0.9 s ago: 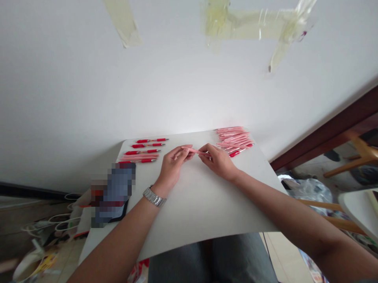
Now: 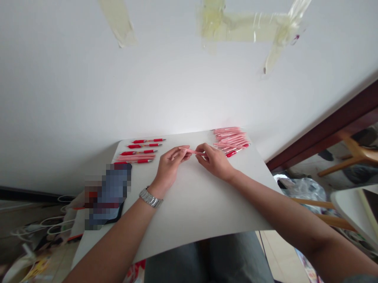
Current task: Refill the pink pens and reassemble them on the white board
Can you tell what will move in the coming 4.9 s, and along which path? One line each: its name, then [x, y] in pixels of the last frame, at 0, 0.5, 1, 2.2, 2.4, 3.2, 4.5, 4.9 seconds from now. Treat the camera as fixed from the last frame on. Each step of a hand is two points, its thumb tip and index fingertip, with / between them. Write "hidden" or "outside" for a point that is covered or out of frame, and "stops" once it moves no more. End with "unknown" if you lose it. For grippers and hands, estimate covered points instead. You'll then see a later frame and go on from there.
pink pen front grip section: [188, 151] [187, 150] [187, 150] [175, 147] [175, 150] [176, 157] [176, 160] [176, 160]
left hand: [186, 150]/[189, 148] [184, 149]/[188, 148] [183, 149]/[187, 145] [169, 144]/[173, 146] [174, 145]/[176, 150] [181, 155]/[178, 150] [181, 149]/[178, 149] [175, 149]/[176, 146]

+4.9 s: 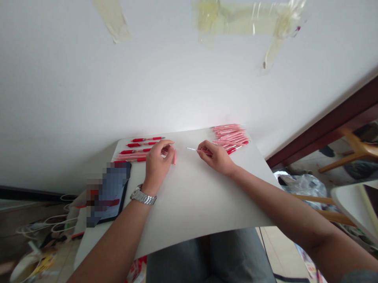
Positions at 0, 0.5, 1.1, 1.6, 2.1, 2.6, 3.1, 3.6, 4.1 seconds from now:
left hand: [173, 147]/[174, 144] [174, 152]/[173, 152] [171, 151]/[172, 149] [187, 160]/[189, 151] [183, 159]/[183, 150] [181, 156]/[180, 150] [180, 156]/[180, 150] [182, 156]/[181, 149] [184, 151]/[184, 146]

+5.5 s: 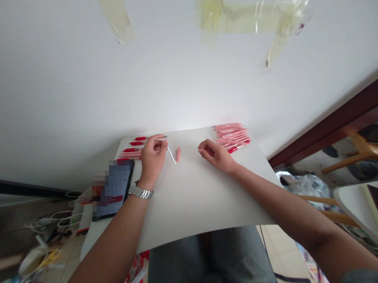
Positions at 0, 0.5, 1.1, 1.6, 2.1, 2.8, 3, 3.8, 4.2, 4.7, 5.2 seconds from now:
left hand: [167, 141]/[164, 137] [173, 147]/[170, 148] [171, 145]/[171, 145] [187, 152]/[188, 149] [192, 155]/[193, 154] [188, 153]/[189, 152] [188, 154]/[190, 152] [187, 155]/[187, 153] [187, 158]/[190, 153] [187, 156]/[189, 150] [177, 149]/[179, 147]
right hand: [200, 152]/[200, 150] [200, 152]/[200, 150] [201, 152]/[200, 151] [201, 154]/[199, 148] [198, 157]/[199, 151] [200, 152]/[199, 149] [200, 152]/[199, 149] [202, 151]/[200, 148] [202, 149]/[201, 147] [205, 145]/[204, 144] [204, 151]/[203, 149]

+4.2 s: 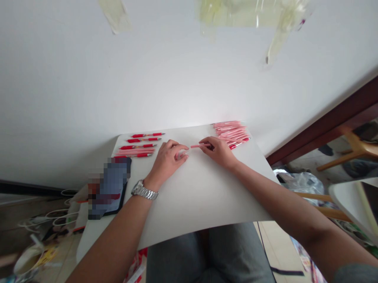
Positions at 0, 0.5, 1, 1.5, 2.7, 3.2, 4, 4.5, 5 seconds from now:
left hand: [185, 155]/[188, 151] [185, 153]/[188, 148] [175, 146]/[177, 145] [170, 143]/[174, 143] [169, 143]/[172, 145] [170, 146]/[171, 145] [182, 154]/[180, 154] [184, 154]/[185, 152] [185, 154]/[186, 154]

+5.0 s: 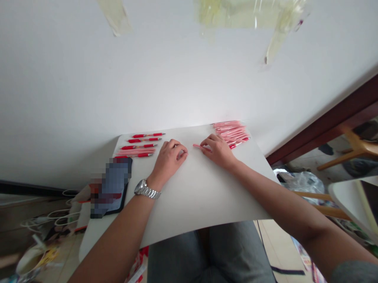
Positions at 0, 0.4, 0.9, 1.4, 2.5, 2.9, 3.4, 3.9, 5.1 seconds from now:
pink pen barrel: [200, 147] [200, 145] [198, 147] [197, 148] [203, 137] [203, 137] [199, 140] [197, 145] [196, 147]
small pink pen plunger: [183, 153] [183, 153] [183, 153] [183, 153] [183, 153] [183, 152] [179, 146] [182, 144] [187, 146]
left hand: [185, 154]/[187, 154] [181, 147]/[183, 147] [183, 149]/[185, 149] [185, 150]/[187, 149] [183, 153]/[181, 153] [181, 152]/[181, 153] [179, 146]/[180, 147] [181, 146]/[181, 146] [184, 148]/[187, 146]
right hand: [202, 148]/[201, 147] [203, 147]/[201, 146] [200, 149]/[198, 148] [199, 150]/[197, 149] [204, 139]/[204, 139] [203, 140]/[204, 140] [201, 143]/[202, 142] [199, 148]/[197, 146] [199, 149]/[196, 148]

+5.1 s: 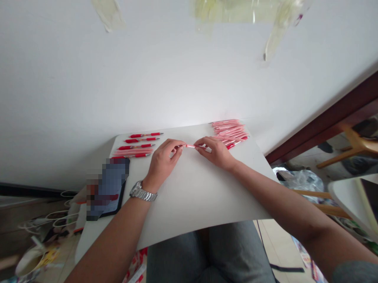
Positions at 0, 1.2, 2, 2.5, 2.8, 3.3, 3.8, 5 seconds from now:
pink pen barrel: [194, 146] [198, 141] [200, 141] [201, 140] [201, 140] [200, 141] [196, 144] [197, 148]
white pen refill: hidden hidden [168, 160] [167, 148] [169, 148] [169, 146] [170, 143] [180, 143]
left hand: [182, 147]/[185, 145] [173, 143]/[176, 141] [167, 147]/[168, 145] [169, 150]/[166, 152] [170, 149]/[166, 154] [167, 143]/[167, 145] [169, 139]/[168, 143] [181, 144]/[181, 143]
right hand: [197, 148]/[195, 147] [199, 143]/[199, 142] [199, 144]/[202, 143] [200, 142]/[203, 140] [200, 142]/[203, 140] [199, 144]/[201, 142] [197, 147]/[197, 146] [197, 150]/[194, 148]

